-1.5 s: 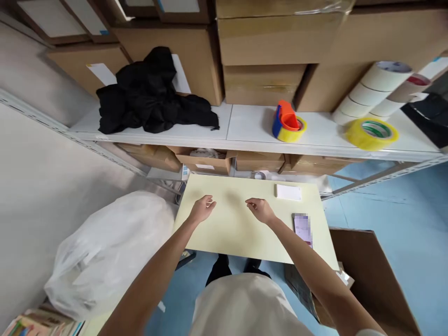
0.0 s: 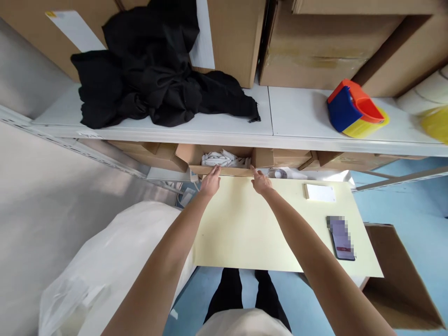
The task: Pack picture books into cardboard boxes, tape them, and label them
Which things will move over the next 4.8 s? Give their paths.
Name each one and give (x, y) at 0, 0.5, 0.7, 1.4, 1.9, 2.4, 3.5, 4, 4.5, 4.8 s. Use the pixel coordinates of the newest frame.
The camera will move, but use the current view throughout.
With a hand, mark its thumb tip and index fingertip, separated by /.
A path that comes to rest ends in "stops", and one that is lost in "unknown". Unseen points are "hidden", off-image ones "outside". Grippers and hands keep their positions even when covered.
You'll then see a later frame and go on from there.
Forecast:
peach picture book: hidden hidden hidden outside outside outside outside outside (285, 304) (305, 279)
left hand: (218, 178)/(221, 167) (227, 215)/(230, 205) (243, 249)/(244, 233) outside outside outside outside outside outside/(269, 324) (293, 308)/(283, 285)
right hand: (252, 181)/(250, 167) (269, 218)/(266, 199) (286, 247)/(279, 232) (227, 318)/(218, 310) outside outside outside outside (313, 306)/(297, 290) (333, 261)/(321, 261)

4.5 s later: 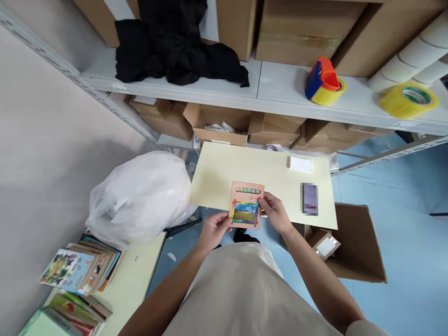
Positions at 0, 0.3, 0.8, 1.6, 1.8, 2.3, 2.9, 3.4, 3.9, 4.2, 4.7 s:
peach picture book: (246, 205) (262, 195) (260, 190) (256, 182) (259, 182) (269, 185) (264, 178) (267, 183) (269, 185) (272, 188) (266, 183)
left hand: (233, 220)/(234, 216) (249, 204)/(248, 201) (244, 195)/(247, 194) (243, 194)/(245, 196) (247, 193)/(247, 194) (254, 195)/(252, 196) (243, 189)/(249, 190) (254, 197)/(252, 199) (255, 197)/(254, 202) (262, 202)/(262, 207) (245, 193)/(247, 193)
right hand: (259, 199)/(254, 197) (280, 180)/(274, 185) (270, 177)/(268, 168) (271, 169)/(270, 166) (274, 167)/(272, 166) (283, 169)/(278, 163) (282, 166)/(278, 166) (287, 166)/(282, 170) (291, 167)/(284, 171) (280, 175)/(273, 166) (283, 170)/(279, 168)

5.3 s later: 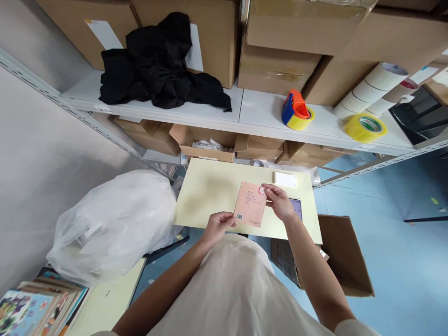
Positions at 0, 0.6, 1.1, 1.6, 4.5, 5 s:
peach picture book: (250, 204) (253, 206) (250, 198) (247, 201) (197, 169) (197, 169)
left hand: (237, 218)/(237, 217) (235, 215)/(238, 217) (226, 209)/(234, 203) (232, 214)/(234, 214) (274, 132)/(272, 127) (298, 112)/(293, 115)
right hand: (266, 189)/(263, 187) (266, 190)/(262, 184) (263, 185)/(260, 188) (263, 191)/(257, 189) (304, 130)/(311, 125) (304, 112)/(311, 107)

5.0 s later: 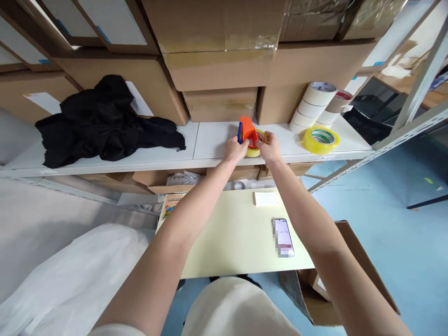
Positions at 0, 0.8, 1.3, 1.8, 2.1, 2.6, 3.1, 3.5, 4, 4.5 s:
orange and blue tape dispenser: (251, 137) (253, 231) stops
left hand: (248, 140)/(246, 142) (252, 242)/(249, 231) (253, 241)/(250, 232) (248, 243)/(243, 236) (236, 260)/(233, 248) (176, 320)/(177, 300) outside (56, 321)/(62, 312) outside/(19, 319) (55, 329)/(46, 288)
right hand: (255, 138)/(263, 131) (258, 243)/(262, 229) (258, 242)/(264, 229) (259, 243)/(264, 228) (253, 249)/(250, 236) (188, 283)/(183, 285) (47, 328)/(34, 315) outside outside unknown

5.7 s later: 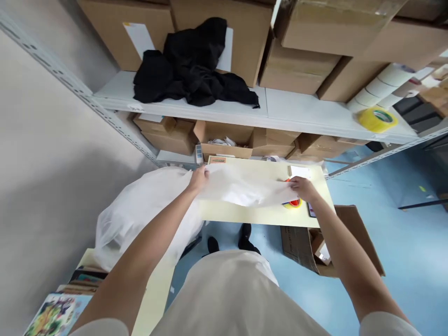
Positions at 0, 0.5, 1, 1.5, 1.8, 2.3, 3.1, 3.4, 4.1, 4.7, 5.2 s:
peach picture book: (218, 161) (218, 161) (218, 161) (218, 161) (218, 161) (219, 169) (265, 199) (265, 199) (266, 199) (273, 198) (258, 200)
white foam wrap sheet: (246, 187) (243, 197) (244, 197) (243, 199) (244, 197) (244, 197) (244, 197) (244, 198) (242, 199) stops
left hand: (207, 174)/(209, 169) (212, 191)/(211, 188) (229, 198)/(224, 187) (228, 201)/(221, 190) (215, 174)/(210, 172) (214, 173)/(215, 173) (260, 208)/(259, 200) (262, 211)/(261, 201) (257, 218)/(261, 209) (265, 214)/(267, 208) (251, 207)/(250, 205)
right hand: (292, 188)/(288, 185) (282, 196)/(273, 192) (263, 206)/(264, 194) (259, 200)/(260, 192) (233, 175)/(231, 174) (227, 171)/(225, 171) (274, 206)/(271, 206) (276, 209)/(278, 204) (272, 207)/(274, 209) (279, 210)/(280, 210) (255, 216)/(257, 208)

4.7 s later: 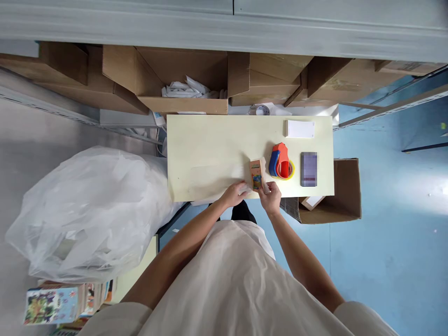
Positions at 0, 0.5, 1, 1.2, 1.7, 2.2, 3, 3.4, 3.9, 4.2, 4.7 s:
peach picture book: (257, 175) (239, 175) (240, 176) (241, 164) (248, 159) (236, 165) (241, 161) (225, 159) (217, 159) (216, 156) (188, 137)
white foam wrap sheet: (221, 180) (220, 179) (221, 179) (225, 166) (230, 166) (229, 167) (236, 163) (221, 162) (217, 160) (216, 158) (189, 139)
left hand: (246, 192)/(249, 184) (228, 186)/(229, 182) (237, 188)/(235, 181) (235, 178)/(235, 171) (220, 183)/(218, 174) unknown
right hand: (262, 189)/(264, 188) (234, 195)/(238, 184) (249, 185)/(251, 183) (248, 178)/(250, 177) (253, 174)/(255, 166) (233, 176)/(236, 168) (246, 172)/(249, 169) (217, 164)/(225, 162) (224, 167)/(229, 160) unknown

